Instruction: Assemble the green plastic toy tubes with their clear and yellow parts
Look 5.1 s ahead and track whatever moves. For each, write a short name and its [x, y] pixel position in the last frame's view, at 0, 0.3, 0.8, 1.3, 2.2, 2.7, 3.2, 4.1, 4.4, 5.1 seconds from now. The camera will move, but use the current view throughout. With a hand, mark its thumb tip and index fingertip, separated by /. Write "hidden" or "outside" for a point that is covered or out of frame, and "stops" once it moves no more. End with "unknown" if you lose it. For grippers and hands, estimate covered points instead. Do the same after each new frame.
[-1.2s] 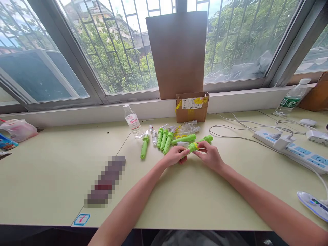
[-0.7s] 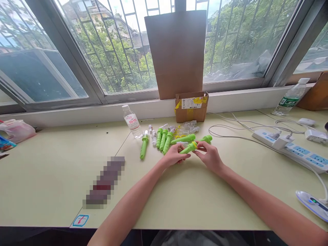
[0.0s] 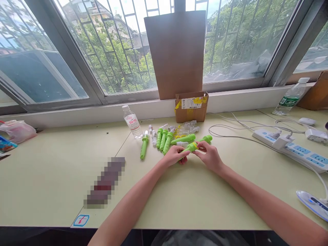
left hand: [192, 152]/[188, 158] [191, 150]/[189, 158] [191, 150]/[189, 160] [187, 153]/[187, 151] [186, 155]/[187, 150] [188, 154]/[189, 151] [191, 154]/[191, 153] [192, 154]/[190, 158] [192, 154]/[192, 157] [191, 151]/[189, 152]

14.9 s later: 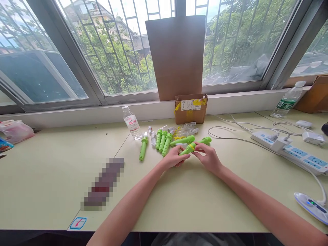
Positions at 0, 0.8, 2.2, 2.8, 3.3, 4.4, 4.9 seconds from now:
green plastic toy tube with yellow ring: [187, 150] [187, 151] [184, 154] [183, 155] [183, 154] [185, 151] [182, 156]
left hand: [192, 155]/[185, 154] [190, 153]/[184, 156] [190, 151]/[188, 157] [190, 152]/[185, 156] [190, 151]/[187, 156] [192, 157]/[185, 153] [188, 149]/[188, 158]

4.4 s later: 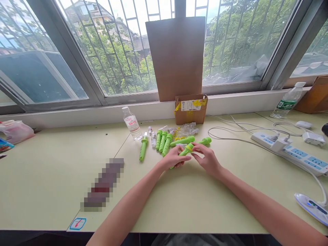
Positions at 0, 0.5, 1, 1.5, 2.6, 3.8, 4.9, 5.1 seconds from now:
green plastic toy tube with yellow ring: [184, 152] [182, 156] [181, 156] [180, 155] [183, 155] [189, 153] [191, 161] [190, 161]
left hand: [192, 157]/[185, 154] [188, 149]/[188, 159] [186, 147]/[187, 158] [182, 144]/[184, 156] [185, 145]/[187, 155] [193, 156]/[191, 159] [195, 164]/[189, 161] [196, 164]/[191, 161]
right hand: [193, 154]/[191, 152] [193, 153]/[191, 152] [192, 155]/[190, 152] [194, 151]/[192, 149] [199, 145]/[197, 146] [195, 147]/[195, 148] [191, 155]/[192, 162] [191, 154]/[193, 161]

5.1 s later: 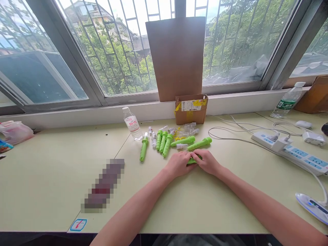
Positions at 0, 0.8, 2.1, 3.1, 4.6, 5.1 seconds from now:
green plastic toy tube with yellow ring: [191, 161] [192, 161] [190, 160] [194, 156] [187, 149] [187, 153]
small clear and white plastic insert: [182, 146] [182, 146] [183, 146] [188, 148] [199, 145] [199, 151]
left hand: [196, 164]/[192, 161] [196, 165]/[192, 161] [192, 162]/[186, 154] [191, 159]/[190, 154] [184, 153]/[182, 150] [185, 157]/[185, 154]
right hand: [192, 154]/[193, 161] [192, 154]/[193, 161] [192, 154]/[193, 160] [197, 145]/[192, 146] [202, 141]/[203, 144] [198, 145]/[201, 150]

